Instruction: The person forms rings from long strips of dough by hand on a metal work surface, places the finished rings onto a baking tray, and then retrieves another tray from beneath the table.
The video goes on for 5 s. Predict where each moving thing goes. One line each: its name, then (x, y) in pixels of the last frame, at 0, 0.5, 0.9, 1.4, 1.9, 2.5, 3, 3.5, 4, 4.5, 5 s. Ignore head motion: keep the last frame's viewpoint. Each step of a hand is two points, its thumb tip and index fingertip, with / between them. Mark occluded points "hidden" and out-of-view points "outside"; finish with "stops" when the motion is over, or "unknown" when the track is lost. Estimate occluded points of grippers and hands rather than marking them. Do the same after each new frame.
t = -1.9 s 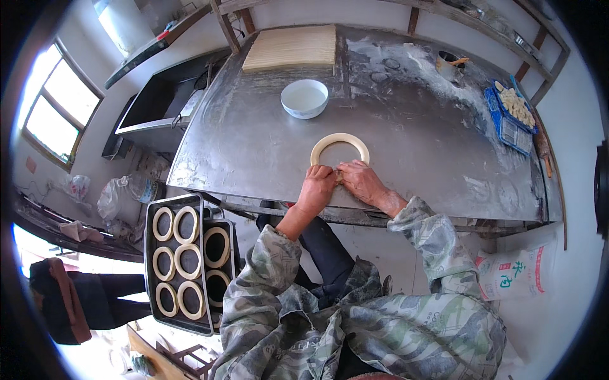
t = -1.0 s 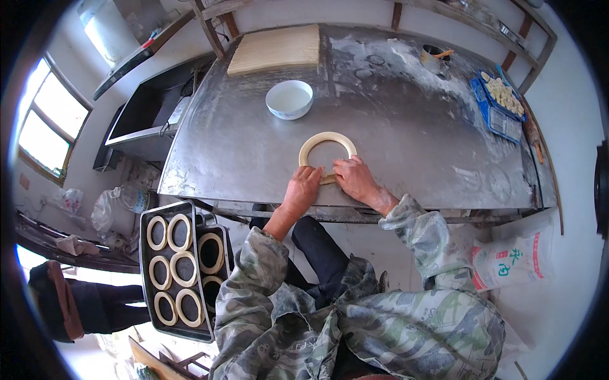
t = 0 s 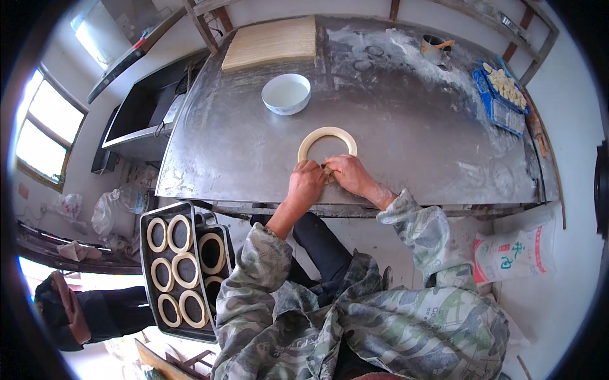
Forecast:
pale dough ring: (327, 153) (327, 154) (327, 154) (327, 154) (328, 154) (327, 155) (340, 148) (336, 171) stops
left hand: (324, 176)/(322, 176) (326, 176)/(327, 171) (330, 176)/(331, 172) (325, 179)/(326, 173) (319, 178)/(320, 172) (304, 154)/(297, 148) (311, 169)/(319, 160) (316, 155)/(317, 147) (327, 153)/(322, 150) (328, 155)/(323, 152) (331, 156)/(332, 150)
right hand: (333, 170)/(326, 166) (343, 173)/(339, 171) (341, 172)/(337, 169) (333, 176)/(335, 174) (328, 180)/(329, 180) (343, 140)/(350, 135) (374, 156)/(369, 142) (337, 146)/(335, 140) (339, 150)/(332, 144) (337, 151)/(330, 146) (340, 156)/(335, 136)

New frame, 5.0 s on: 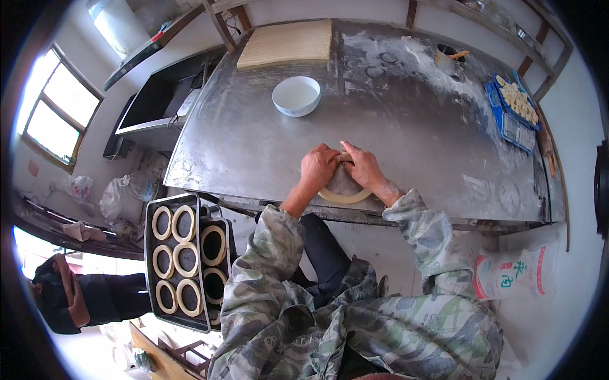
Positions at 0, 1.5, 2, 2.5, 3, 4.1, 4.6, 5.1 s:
pale dough ring: (344, 179) (345, 179) (344, 180) (343, 179) (342, 179) (344, 179) (344, 177) (341, 160)
left hand: (337, 160)/(338, 154) (337, 160)/(337, 154) (337, 159)/(337, 155) (332, 161)/(333, 157) (331, 161)/(329, 160) (340, 156)/(339, 153) (322, 168)/(318, 162) (320, 186)/(323, 174)
right hand: (346, 161)/(342, 141) (347, 162)/(334, 143) (347, 166)/(337, 147) (343, 172)/(336, 150) (342, 177)/(335, 156) (352, 168)/(347, 148) (362, 164)/(362, 161) (367, 187)/(361, 172)

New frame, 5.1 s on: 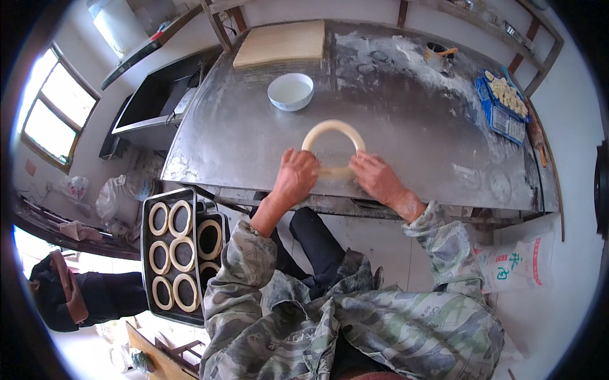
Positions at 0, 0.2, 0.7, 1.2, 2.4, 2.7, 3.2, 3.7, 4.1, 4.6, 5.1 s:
pale dough ring: (333, 148) (332, 159) stops
left hand: (313, 174)/(316, 162) (321, 183)/(324, 175) (328, 186)/(330, 178) (334, 183)/(336, 177) (322, 186)/(324, 180) (319, 185)/(322, 179) (315, 183)/(319, 175) (314, 182)/(318, 173) (316, 183)/(321, 176) (314, 182)/(317, 172) (301, 168)/(301, 160)
right hand: (359, 174)/(352, 159) (349, 188)/(346, 171) (339, 181)/(335, 176) (343, 180)/(341, 175) (338, 181)/(338, 180) (338, 186)/(337, 184) (329, 185)/(329, 180) (327, 184)/(327, 181) (339, 184)/(337, 181) (339, 182)/(338, 179) (318, 182)/(320, 176)

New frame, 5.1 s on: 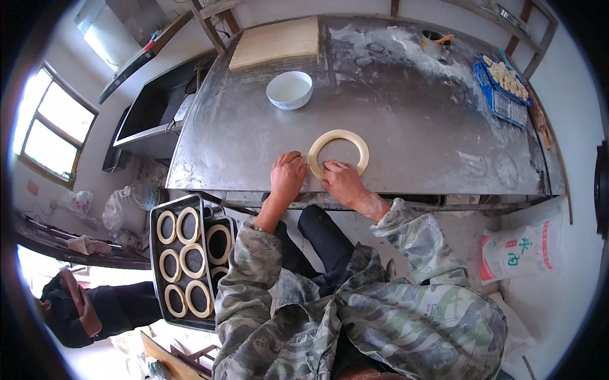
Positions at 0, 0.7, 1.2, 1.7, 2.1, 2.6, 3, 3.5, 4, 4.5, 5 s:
pale dough ring: (339, 157) (336, 157) (303, 161) (207, 170) (187, 165) stops
left hand: (304, 166)/(304, 159) (314, 149)/(309, 147) (286, 155)/(287, 144) (189, 170)/(189, 162) (177, 174)/(171, 170) (192, 162)/(189, 165) (212, 155)/(198, 147) (227, 176)/(213, 165) (197, 219)/(182, 213) (236, 211)/(222, 203) (283, 210)/(267, 196)
right hand: (323, 180)/(324, 174) (355, 139)/(354, 136) (320, 141)/(314, 134) (210, 149)/(207, 145) (211, 146)/(212, 142) (241, 137)/(244, 135) (249, 149)/(250, 147) (276, 168)/(275, 165) (378, 170)/(370, 166) (411, 211)/(405, 208) (431, 202)/(427, 203)

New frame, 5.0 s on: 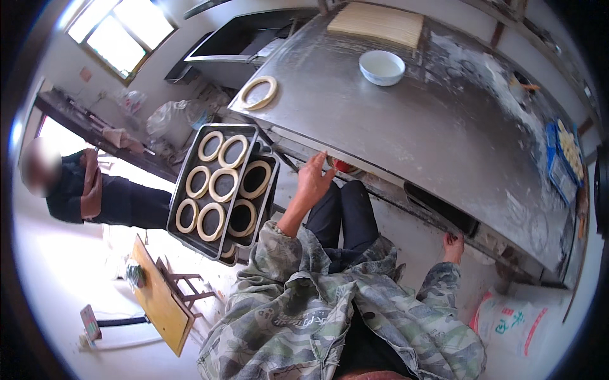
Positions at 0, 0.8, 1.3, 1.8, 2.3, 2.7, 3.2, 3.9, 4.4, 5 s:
empty black baking tray: (440, 209) (440, 209) (440, 209) (440, 209) (435, 210) (439, 211) (434, 209) (431, 230) (426, 240) (438, 240)
left hand: (331, 170)/(321, 152) (320, 179)/(313, 165) (325, 181)/(318, 168) (329, 184)/(326, 174) (326, 187)/(323, 179) (324, 184)/(322, 175) (332, 188)/(330, 178) (386, 207)/(381, 206) (383, 220)/(379, 219) (399, 226)/(391, 229)
right hand: (457, 230)/(453, 230) (445, 221)/(445, 213) (440, 219)/(442, 210) (443, 222)/(445, 215) (456, 213)/(451, 209) (454, 220)/(449, 219) (451, 225)/(447, 225) (438, 264)/(435, 262) (434, 276)/(432, 274) (450, 271)/(448, 270)

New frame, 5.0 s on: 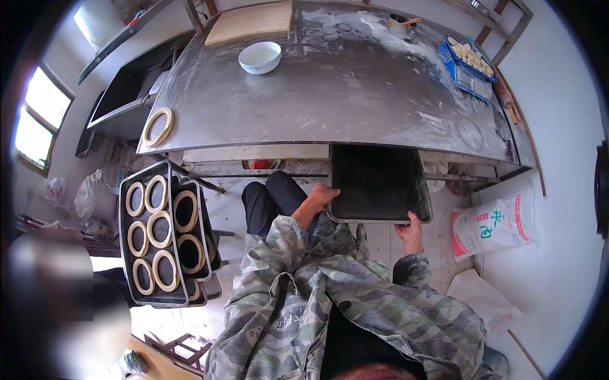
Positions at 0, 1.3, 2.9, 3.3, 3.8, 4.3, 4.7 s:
empty black baking tray: (378, 182) (394, 183) stops
stained silver baking tray: hidden hidden (323, 180) (291, 193) (256, 217) (220, 241) (190, 255)
left hand: (338, 190)/(333, 196) (333, 172)/(334, 174) (252, 196)/(265, 198) (230, 205)/(241, 206) (206, 252)/(213, 252) (185, 291)/(193, 286) (172, 314)/(176, 304)
right hand: (409, 209)/(407, 209) (412, 152)/(409, 152) (389, 202)/(383, 197) (375, 203)/(366, 198) (358, 205)/(346, 202) (322, 204)/(310, 205) (277, 203)/(268, 206)

